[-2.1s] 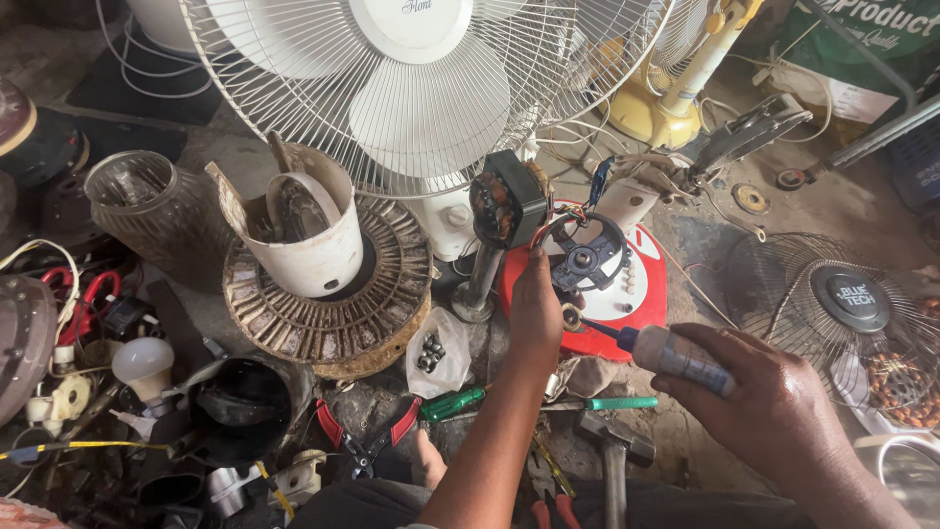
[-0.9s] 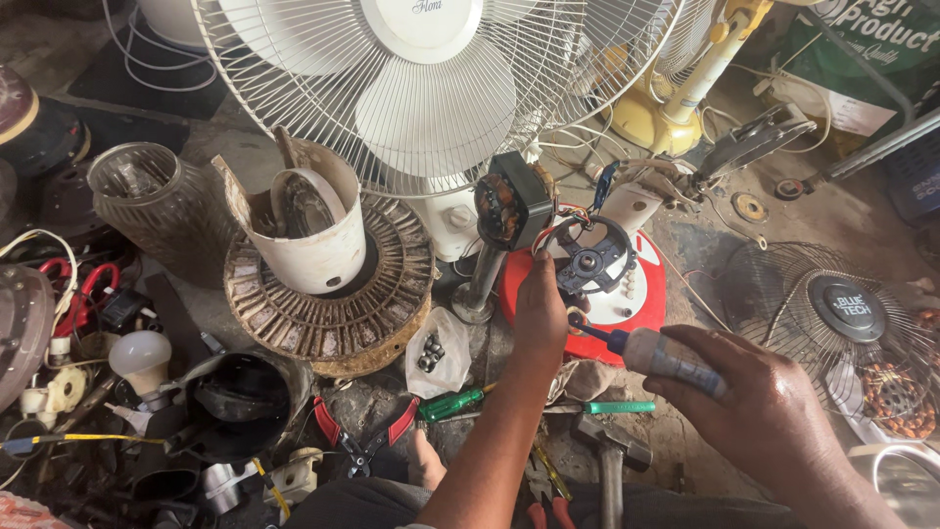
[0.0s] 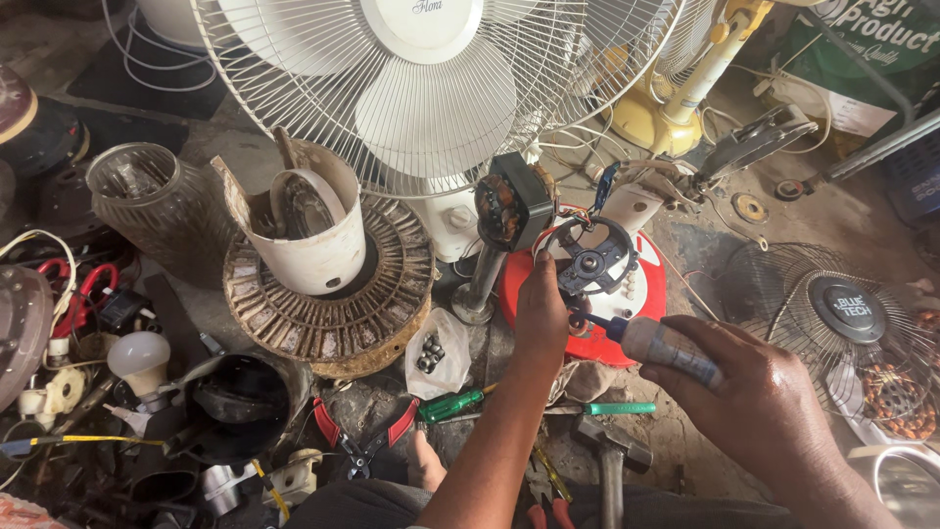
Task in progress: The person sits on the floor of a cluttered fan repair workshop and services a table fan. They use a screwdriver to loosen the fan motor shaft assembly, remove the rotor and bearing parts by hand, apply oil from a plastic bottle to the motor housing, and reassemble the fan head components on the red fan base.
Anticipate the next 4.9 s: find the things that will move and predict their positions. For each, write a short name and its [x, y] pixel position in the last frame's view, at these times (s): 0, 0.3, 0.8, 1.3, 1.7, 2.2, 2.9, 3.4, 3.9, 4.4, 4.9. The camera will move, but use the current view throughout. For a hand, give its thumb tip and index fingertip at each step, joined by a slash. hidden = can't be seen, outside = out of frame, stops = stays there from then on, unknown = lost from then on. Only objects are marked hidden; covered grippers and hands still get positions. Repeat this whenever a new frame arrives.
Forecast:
plastic oil bottle with blue nozzle: [662, 348] [658, 353] [666, 352] [678, 357] [671, 366] [664, 362] [684, 364] [683, 370] [676, 373] [685, 360] [719, 338]
right hand: [642, 369]/[667, 319] [638, 377]/[663, 323] [643, 371]/[670, 323] [654, 378]/[679, 330] [649, 389]/[673, 331] [643, 384]/[667, 331] [664, 387]/[689, 332] [663, 393]/[687, 338] [656, 395]/[678, 340] [663, 382]/[689, 331] [691, 355]/[725, 310]

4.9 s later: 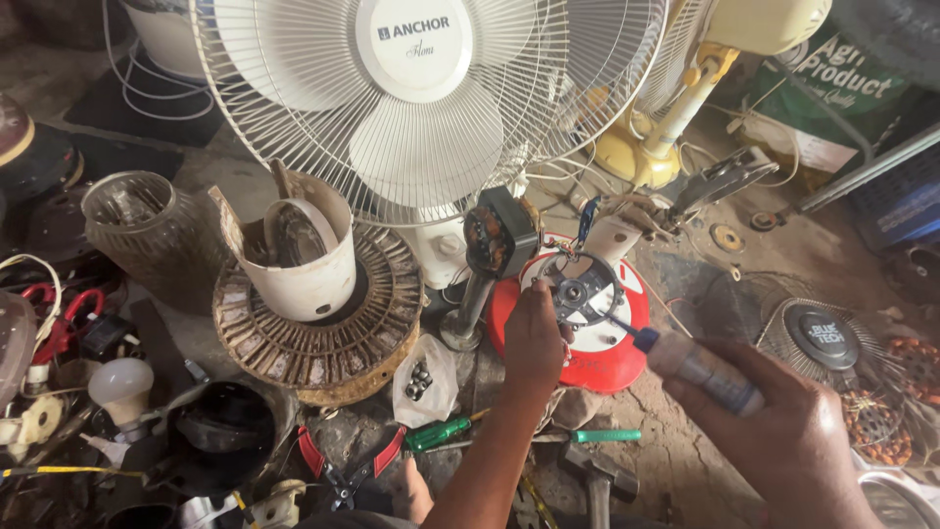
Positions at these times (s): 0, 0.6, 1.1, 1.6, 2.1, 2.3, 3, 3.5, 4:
plastic oil bottle with blue nozzle: [696, 367] [645, 303] [657, 309] [664, 307] [637, 309] [637, 312] [693, 373] [679, 422] [653, 405]
black round motor housing cover: [576, 289] [577, 289] [576, 291] [576, 291] [574, 291] [574, 293] [552, 294] [548, 294] [559, 289]
left hand: [538, 285]/[560, 300] [545, 284]/[563, 297] [542, 284]/[564, 297] [542, 284]/[562, 299] [541, 282]/[563, 298] [542, 282]/[561, 299] [543, 279]/[532, 245] [529, 275]/[533, 258] [528, 283]/[533, 266]
right hand: [670, 384]/[701, 340] [625, 324]/[652, 283] [633, 329]/[664, 284] [640, 330]/[673, 283] [617, 329]/[650, 283] [615, 329]/[648, 283] [661, 376]/[687, 341] [660, 402]/[672, 383] [606, 391]/[587, 381]

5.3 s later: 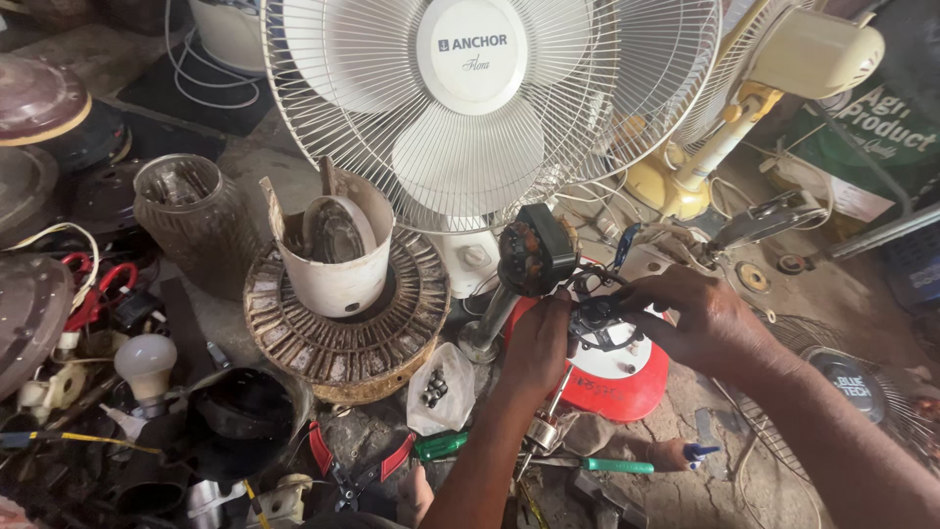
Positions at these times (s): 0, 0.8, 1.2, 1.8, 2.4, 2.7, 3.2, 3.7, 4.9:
right hand: [631, 321]/[620, 298] [640, 322]/[622, 308] [626, 316]/[594, 304] [597, 336]/[581, 310] [605, 330]/[585, 304] [600, 332]/[582, 306] [595, 332]/[586, 302] [607, 330]/[593, 301] [626, 322]/[597, 285]

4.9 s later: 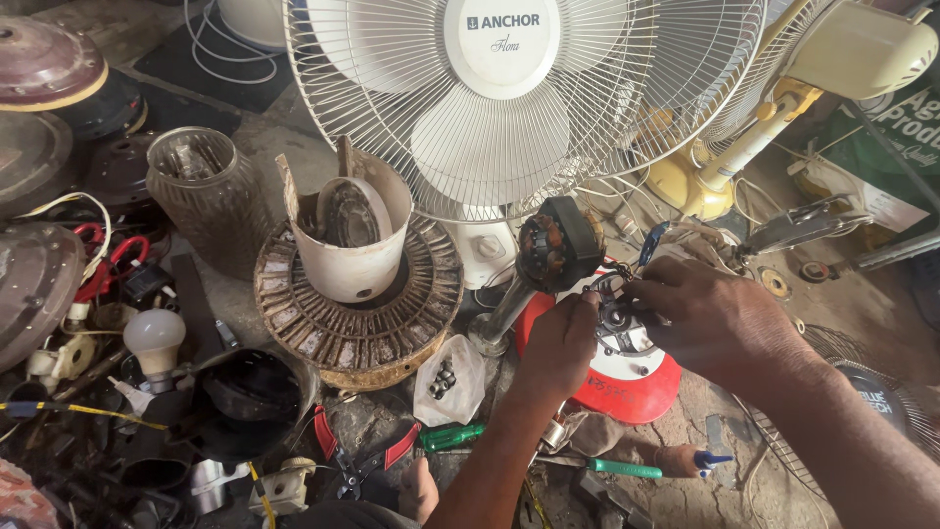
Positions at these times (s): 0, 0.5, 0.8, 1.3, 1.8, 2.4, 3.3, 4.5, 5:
right hand: [648, 325]/[620, 285] [629, 330]/[612, 307] [621, 334]/[606, 305] [625, 334]/[616, 294] [619, 336]/[607, 308] [624, 338]/[604, 306] [622, 334]/[617, 302] [638, 328]/[624, 295] [747, 337]/[711, 321]

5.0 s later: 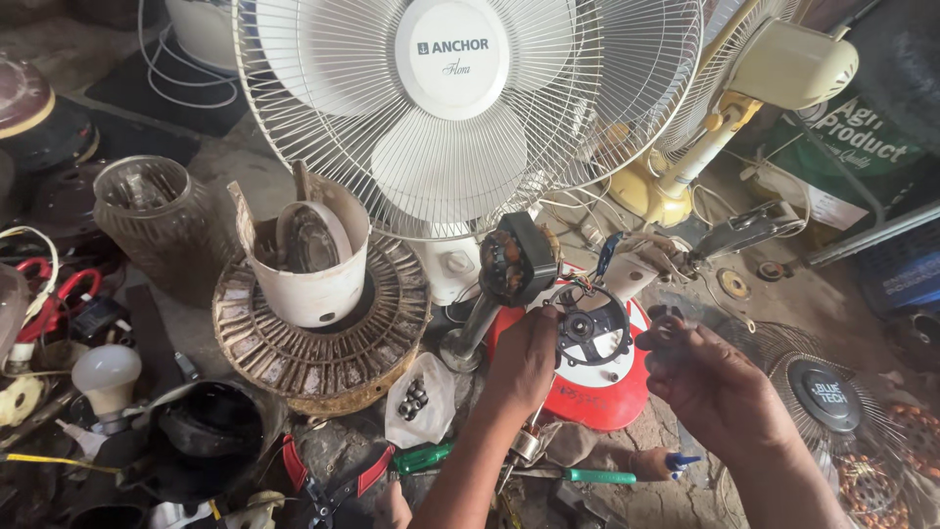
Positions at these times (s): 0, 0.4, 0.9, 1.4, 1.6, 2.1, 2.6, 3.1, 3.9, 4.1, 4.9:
left hand: [547, 310]/[563, 324] [547, 313]/[559, 329] [549, 311]/[560, 332] [549, 306]/[563, 320] [552, 310]/[563, 326] [553, 312]/[564, 328] [553, 312]/[562, 326] [551, 308]/[562, 322] [566, 318]/[559, 325] stops
right hand: [700, 339]/[666, 326] [678, 336]/[660, 318] [620, 334]/[619, 301] [684, 299]/[667, 269] [701, 296]/[685, 282] [574, 348]/[589, 333] [577, 330]/[580, 309] [586, 333]/[579, 313] [588, 320]/[582, 323] [586, 321]/[580, 326] [586, 314]/[582, 309]

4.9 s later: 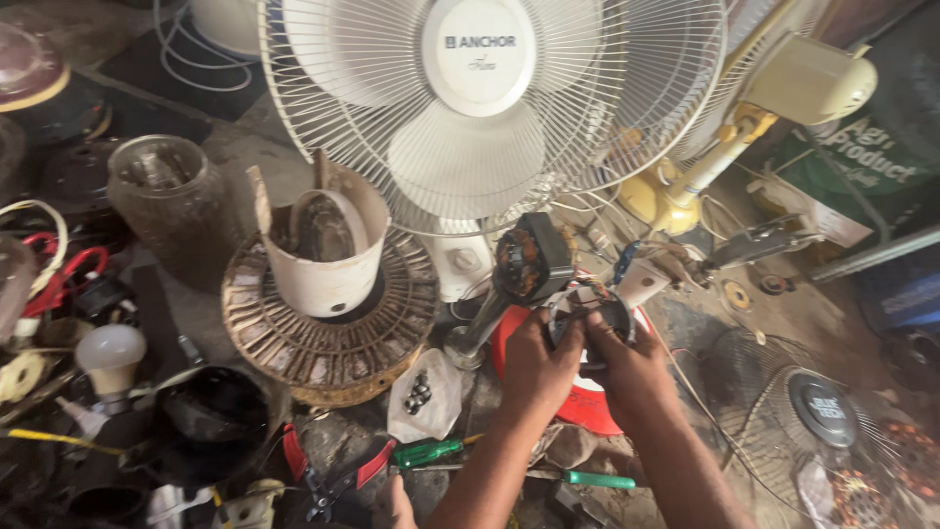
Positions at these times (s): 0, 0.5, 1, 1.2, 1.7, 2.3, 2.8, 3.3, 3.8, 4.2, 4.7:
left hand: [578, 323]/[568, 320] [580, 317]/[570, 333] [554, 302]/[572, 321] [555, 303]/[581, 321] [557, 302]/[572, 323] [559, 302]/[573, 317] [556, 300]/[571, 311] [559, 304]/[574, 333] [559, 302]/[572, 333] [560, 301]/[574, 328] [566, 305]/[572, 330]
right hand: [595, 318]/[590, 314] [635, 312]/[611, 319] [624, 335]/[612, 325] [608, 344]/[608, 324] [615, 352]/[586, 335] [604, 349]/[592, 319] [603, 323]/[633, 292] [619, 326]/[628, 321] [648, 342]/[632, 324] [648, 357]/[620, 336] [650, 349]/[603, 324]

